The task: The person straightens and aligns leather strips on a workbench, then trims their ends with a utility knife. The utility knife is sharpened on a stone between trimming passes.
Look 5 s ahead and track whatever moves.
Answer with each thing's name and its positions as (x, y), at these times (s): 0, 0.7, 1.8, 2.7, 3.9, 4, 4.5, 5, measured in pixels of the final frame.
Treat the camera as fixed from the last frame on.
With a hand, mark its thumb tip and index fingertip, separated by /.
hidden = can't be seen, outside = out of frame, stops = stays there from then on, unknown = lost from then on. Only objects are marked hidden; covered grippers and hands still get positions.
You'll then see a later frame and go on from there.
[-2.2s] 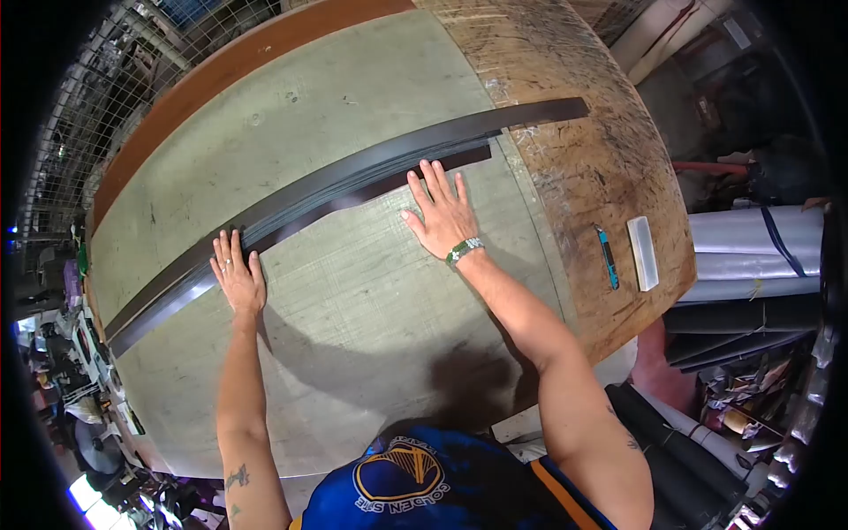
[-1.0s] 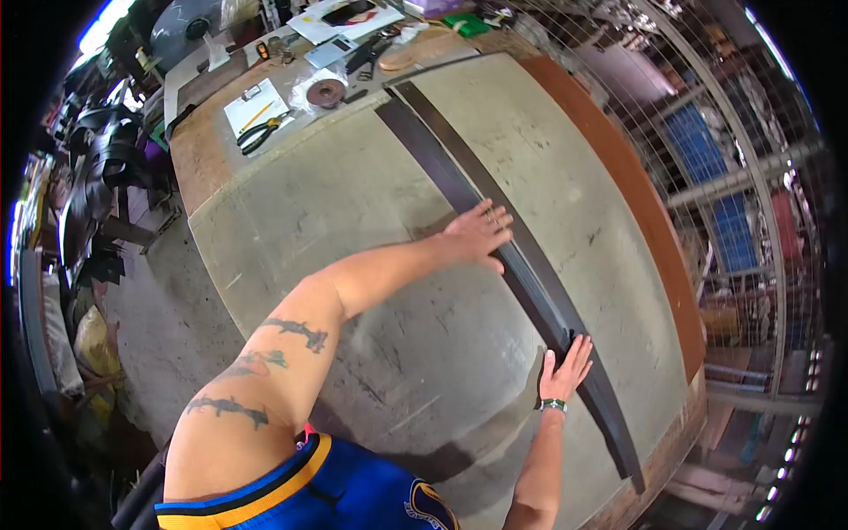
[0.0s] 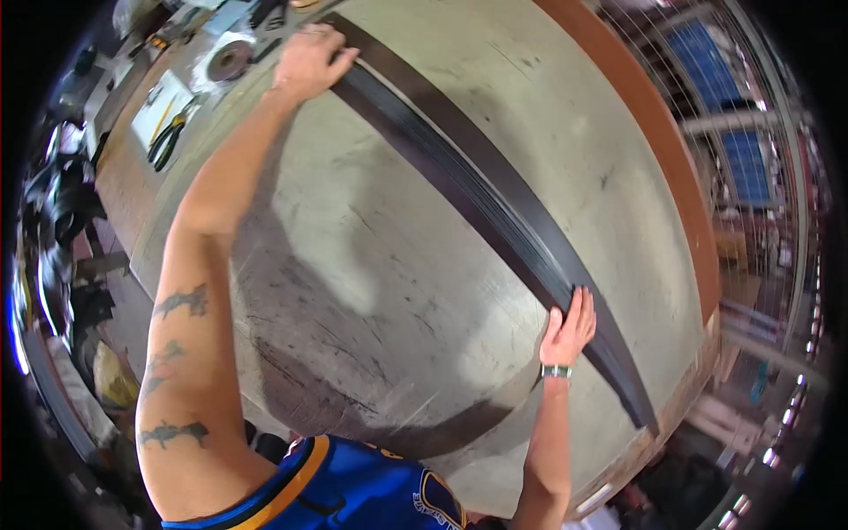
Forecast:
bunch of dark leather strips: (497, 225) (532, 261) (595, 343) (559, 300) (544, 228) stops
left hand: (353, 52)/(339, 40) (505, 288)/(509, 271) (523, 364)/(535, 334) (576, 365)/(580, 345) (513, 462)/(523, 443) (514, 460)/(525, 442) (581, 438)/(594, 415) (602, 481)/(618, 464)
right hand: (555, 308)/(579, 288) (548, 346)/(566, 339) (570, 420)/(590, 409) (610, 431)/(622, 419) (560, 487)/(575, 487) (556, 489)/(570, 490) (558, 494)/(573, 494) (574, 503)/(586, 498)

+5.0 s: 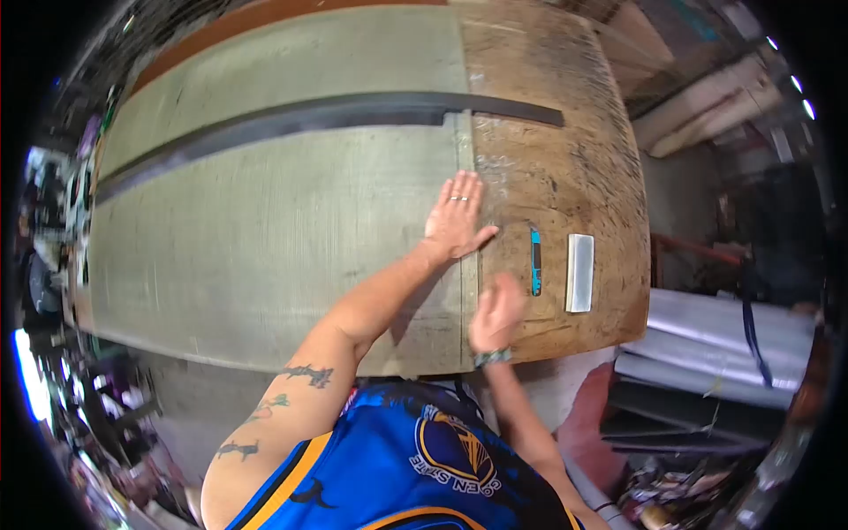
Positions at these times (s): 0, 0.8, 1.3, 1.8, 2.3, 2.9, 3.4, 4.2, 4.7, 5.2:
teal utility knife: (535, 260) (561, 213) (503, 180) (491, 195) (480, 195) (469, 177) (430, 172) (358, 172) (306, 176) (240, 187)
left hand: (494, 226)/(478, 181) (511, 219)/(485, 184) (410, 239)/(380, 223) (410, 241)/(381, 224) (404, 240)/(377, 224) (404, 241)/(377, 225) (404, 242)/(376, 226) (405, 243)/(374, 227) (405, 244)/(374, 228) (278, 260)/(255, 236)
right hand: (483, 295)/(503, 272) (561, 232)/(563, 224) (512, 186)/(500, 171) (504, 198)/(489, 189) (496, 198)/(481, 188) (483, 179)/(467, 169) (443, 172)/(428, 166) (369, 173)/(357, 167) (314, 175)/(303, 171) (246, 187)/(238, 183)

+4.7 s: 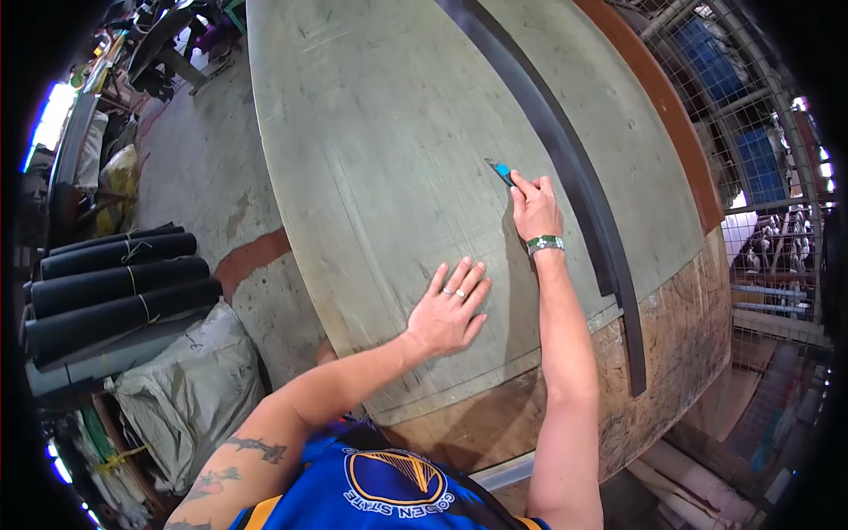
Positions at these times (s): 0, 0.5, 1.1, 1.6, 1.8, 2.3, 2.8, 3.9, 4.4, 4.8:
teal utility knife: (509, 179) (467, 104) (428, 46) (409, 16) (398, 5) outside outside outside outside outside
left hand: (481, 318)/(486, 280) (409, 185)/(426, 146) unknown
right hand: (514, 189)/(513, 174) (472, 113)/(472, 101) (432, 50)/(432, 44) (413, 19)/(413, 14) (401, 7)/(402, 3) outside outside outside outside outside

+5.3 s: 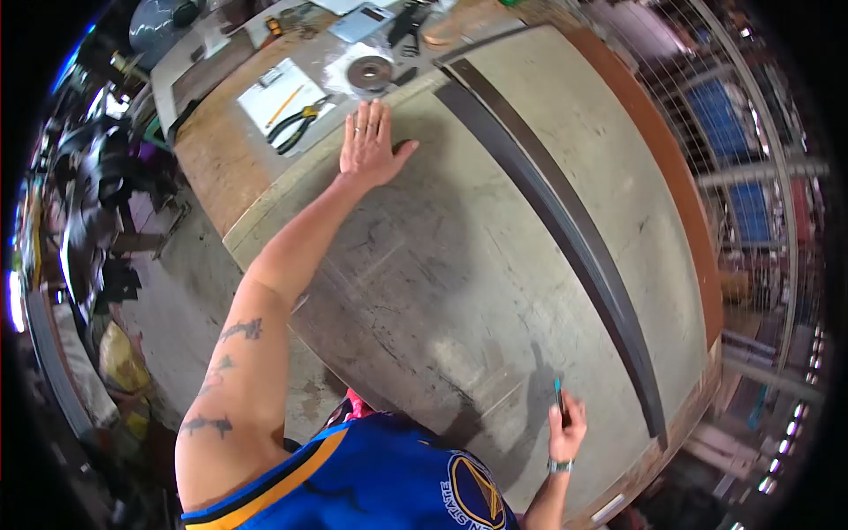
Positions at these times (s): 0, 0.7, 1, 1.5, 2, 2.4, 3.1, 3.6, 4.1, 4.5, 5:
teal utility knife: (560, 400) (554, 509) (569, 478) (415, 186) (383, 147) (375, 147) (370, 146) (377, 142) (386, 131) (495, 223) (477, 458)
left hand: (411, 146)/(381, 106) (415, 145)/(390, 104) (396, 170)/(372, 130) (383, 223)/(368, 177) (354, 226)/(355, 183) (354, 182)/(357, 140) (353, 192)/(362, 143) (362, 186)/(372, 133) (370, 182)/(379, 129) (408, 157)/(407, 104) (423, 139)/(419, 94)
right hand: (550, 409)/(563, 393) (544, 513)/(539, 509) (562, 479)/(563, 471) (412, 201)/(423, 173) (381, 160)/(386, 143) (376, 162)/(379, 142) (372, 163)/(373, 141) (379, 155)/(381, 139) (386, 147)/(389, 129) (485, 234)/(500, 226) (473, 454)/(485, 454)

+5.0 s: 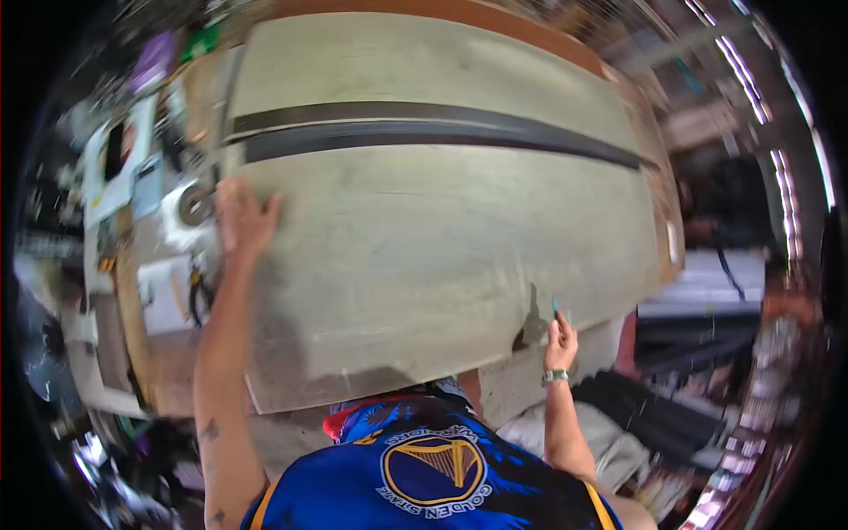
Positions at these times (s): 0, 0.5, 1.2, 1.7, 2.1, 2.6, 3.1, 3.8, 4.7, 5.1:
teal utility knife: (556, 318) (603, 359) (641, 395) (687, 347) (689, 313) (662, 226) (675, 237) (711, 284) (704, 256) (681, 235)
right hand: (551, 319)/(557, 310) (601, 363)/(604, 357) (640, 393)/(640, 393) (688, 347)/(687, 347) (687, 313)/(689, 310) (663, 230)/(664, 223) (673, 237)/(668, 236) (714, 279)/(714, 277) (703, 258)/(704, 251) (682, 239)/(680, 232)

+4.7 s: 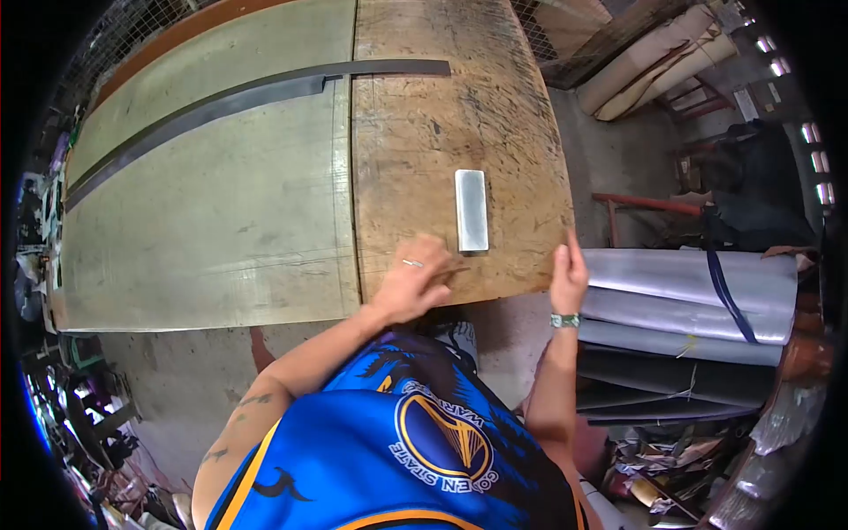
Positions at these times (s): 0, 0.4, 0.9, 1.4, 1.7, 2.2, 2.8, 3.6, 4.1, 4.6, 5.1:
teal utility knife: (570, 241) (494, 190) (489, 213) (485, 208) (487, 210) (481, 208) (484, 212) (483, 194) (485, 208) (487, 208) (483, 202)
left hand: (445, 292)/(450, 256) (339, 259)/(314, 244) unknown
right hand: (563, 248)/(573, 229) (503, 201)/(488, 183) (498, 215)/(480, 209) (495, 213)/(476, 206) (499, 217)/(478, 211) (493, 214)/(470, 206) (495, 210)/(474, 203) (494, 200)/(473, 194) (496, 214)/(474, 209) (500, 212)/(476, 206) (497, 210)/(476, 202)

